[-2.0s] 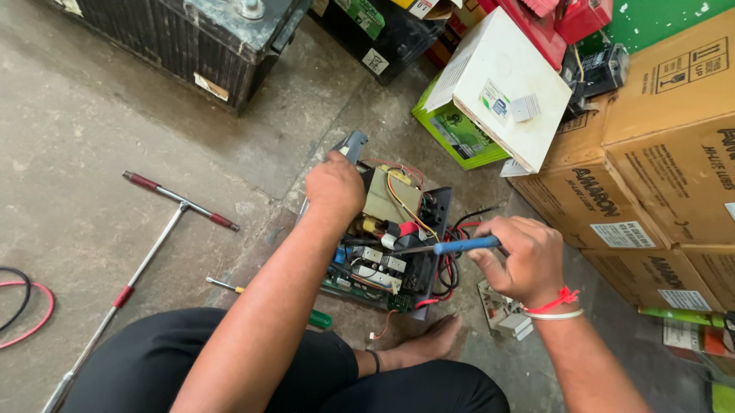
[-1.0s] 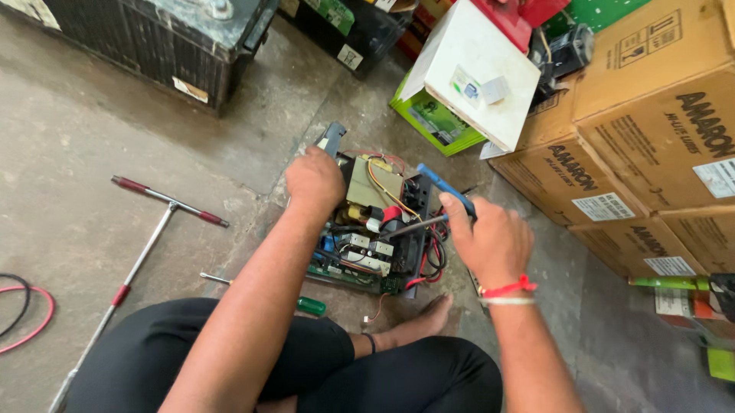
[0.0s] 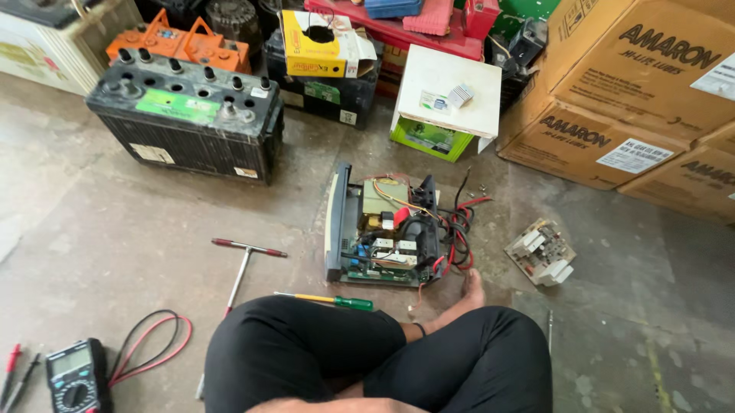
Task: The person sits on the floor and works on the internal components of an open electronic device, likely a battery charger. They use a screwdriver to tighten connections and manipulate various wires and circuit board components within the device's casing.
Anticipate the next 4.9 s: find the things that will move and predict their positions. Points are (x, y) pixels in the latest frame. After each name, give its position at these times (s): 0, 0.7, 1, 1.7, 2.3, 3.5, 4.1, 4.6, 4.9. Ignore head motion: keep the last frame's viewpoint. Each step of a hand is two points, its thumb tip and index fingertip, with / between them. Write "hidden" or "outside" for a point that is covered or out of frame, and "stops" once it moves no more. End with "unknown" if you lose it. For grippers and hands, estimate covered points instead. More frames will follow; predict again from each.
left hand: (497, 327)/(517, 318) (495, 238)/(507, 233) (441, 212)/(458, 206) (352, 221)/(352, 223) (347, 228)/(346, 233) (347, 234)/(346, 236) (346, 236)/(346, 240) (346, 235)/(346, 241) (347, 234)/(352, 232)
right hand: (584, 326)/(584, 329) (432, 246)/(428, 235) (356, 255)/(359, 248) (346, 283)/(354, 278) (347, 288)/(354, 282) stops

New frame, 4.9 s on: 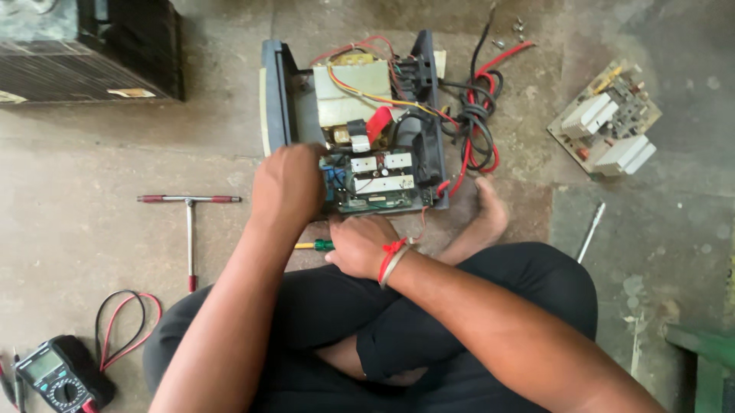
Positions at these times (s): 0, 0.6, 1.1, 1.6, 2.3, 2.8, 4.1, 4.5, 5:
multi-wire cable with wide white connector: hidden (362, 229) (362, 229) (362, 229) (362, 229) (345, 220) (354, 225) stops
thin red and black wire: hidden hidden (326, 151) (342, 179) (358, 172) (352, 166) (371, 162) (382, 160) (365, 177)
thin black wire with small white plug: hidden hidden hidden hidden (342, 193) (366, 206) (378, 206) (365, 198) (345, 188)
left hand: (310, 170)/(320, 162) (317, 180)/(324, 176) (309, 163)/(307, 159) (314, 180)/(320, 171) (310, 199)/(321, 191) (396, 246)/(394, 244) (406, 259)/(410, 250) (393, 268)/(390, 261) (303, 210)/(305, 210)
right hand: (329, 257)/(342, 235) (411, 129)/(404, 111) (349, 198)/(354, 182) (354, 194)/(364, 183) (372, 176)/(388, 170) (371, 170)/(383, 168) (394, 163)/(395, 157) (405, 157)/(403, 151) (390, 202)/(392, 191)

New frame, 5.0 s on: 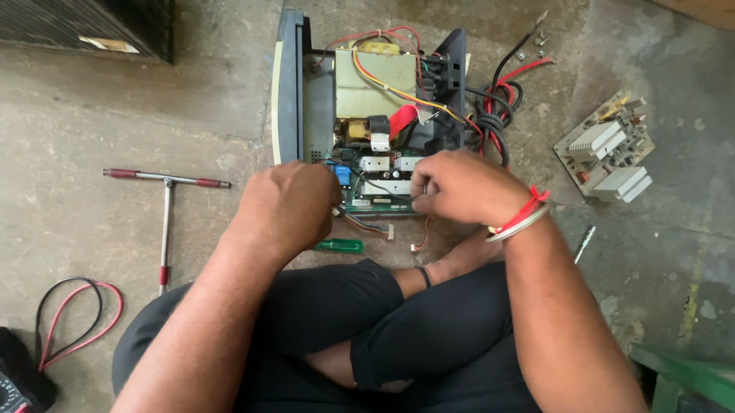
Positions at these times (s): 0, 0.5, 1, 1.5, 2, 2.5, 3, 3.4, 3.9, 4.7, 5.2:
multi-wire cable with wide white connector: (378, 229) (366, 224) (356, 220) (385, 259) (332, 219) (333, 124) (363, 166) (371, 173) (359, 168) (339, 160) (333, 153)
thin red and black wire: (393, 176) (385, 181) (389, 168) (394, 157) (394, 157) (383, 159) (379, 152) (379, 148) (380, 161) (376, 153) (369, 157)
left hand: (322, 203)/(324, 203) (389, 249)/(384, 250) (389, 261)/(386, 256) (365, 255)/(360, 251) (347, 227)/(345, 205) (347, 138)/(349, 127) (372, 173)/(377, 153) (389, 184)/(375, 168) (385, 176)/(365, 163) (367, 157)/(360, 150) (355, 154)/(357, 146)
right hand: (417, 206)/(418, 195) (407, 208)/(407, 198) (410, 182)/(421, 175) (409, 170)/(414, 163) (407, 169)/(412, 164) (396, 175)/(391, 178) (384, 163)/(382, 172) (385, 151)/(380, 165) (385, 159)/(369, 158) (390, 160)/(381, 161) (381, 168)/(372, 164)

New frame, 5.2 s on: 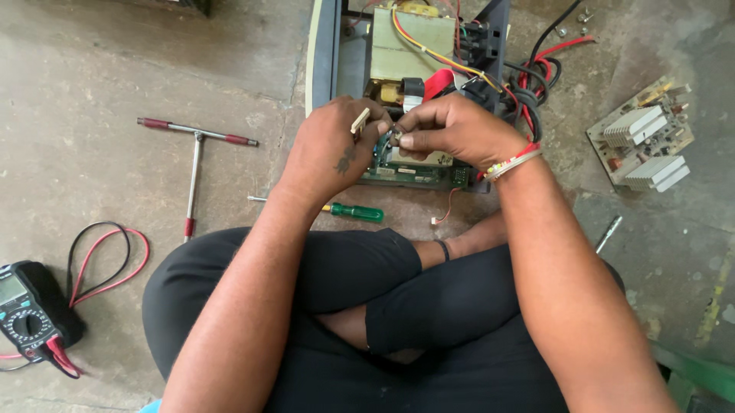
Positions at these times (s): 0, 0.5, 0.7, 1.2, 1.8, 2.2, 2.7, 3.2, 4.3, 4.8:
multi-wire cable with wide white connector: (359, 122) (342, 118) (341, 120) (345, 121) (340, 123) (328, 119) (418, 175) (428, 193) stops
thin red and black wire: (394, 130) (406, 126) (406, 126) (402, 118) (412, 117) (418, 117) (425, 116) (421, 120) (418, 120) (413, 120)
thin black wire with small white plug: (386, 149) hidden hidden hidden (386, 153) (399, 177) stops
left hand: (381, 125)/(383, 116) (362, 117)/(365, 112) (362, 119)/(364, 113) (365, 119)/(365, 114) (361, 122)/(365, 115) (352, 123)/(360, 111) (397, 179)/(407, 169) (417, 197)/(417, 194) (422, 195)/(430, 181) (419, 194)/(429, 180)
right hand: (405, 143)/(395, 139) (439, 125)/(425, 113) (443, 120)/(426, 119) (446, 127)/(415, 113) (429, 186)/(418, 177) (429, 197)/(421, 191) (460, 115)/(459, 113) (450, 117)/(453, 113) (444, 117)/(448, 117) (442, 117)/(442, 119)

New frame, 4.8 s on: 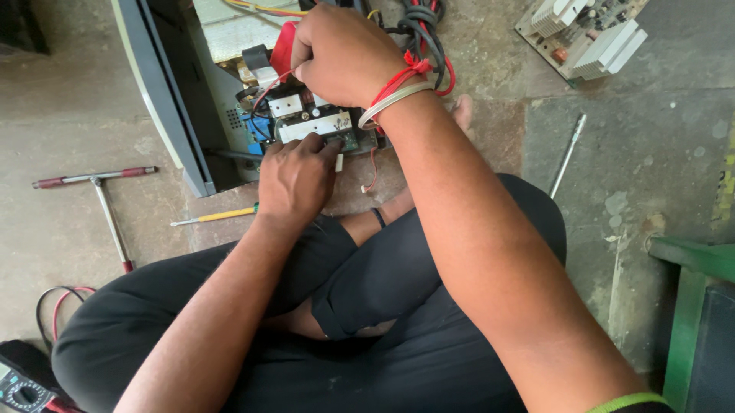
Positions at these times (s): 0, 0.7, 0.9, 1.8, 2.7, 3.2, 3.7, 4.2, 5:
multi-wire cable with wide white connector: (339, 163) (339, 162) (320, 167) (230, 129) (231, 120) (246, 139) hidden hidden hidden
left hand: (327, 162)/(335, 143) (327, 162)/(333, 149) (309, 176)/(311, 161) (239, 152)/(239, 117) (235, 139)/(238, 106) (249, 155)/(246, 121) (279, 172)/(272, 171) (281, 169)/(280, 170) (290, 167)/(286, 172)

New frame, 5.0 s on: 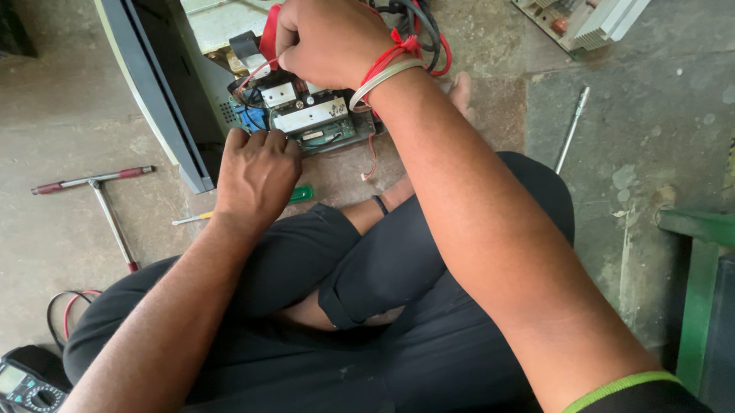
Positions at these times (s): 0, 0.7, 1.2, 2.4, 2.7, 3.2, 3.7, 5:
thin red and black wire: (260, 69) (258, 68) (256, 70) (219, 117) (225, 112) hidden hidden hidden
thin black wire with small white plug: (314, 141) (314, 141) (314, 141) hidden hidden (270, 121) (289, 119) (291, 118)
left hand: (283, 157)/(279, 163) (289, 157)/(286, 164) (292, 168)/(291, 165) (190, 127)/(179, 106) (211, 117)/(216, 97) (220, 121)/(234, 106) (225, 113)/(225, 106) (234, 132)/(232, 135)
right hand: (289, 60)/(286, 62) (288, 58)/(290, 61) (288, 56)/(290, 60) (258, 130)/(255, 114) (246, 129)/(240, 118) (287, 151)/(293, 149) (257, 174)/(257, 137) (244, 241)/(248, 223)

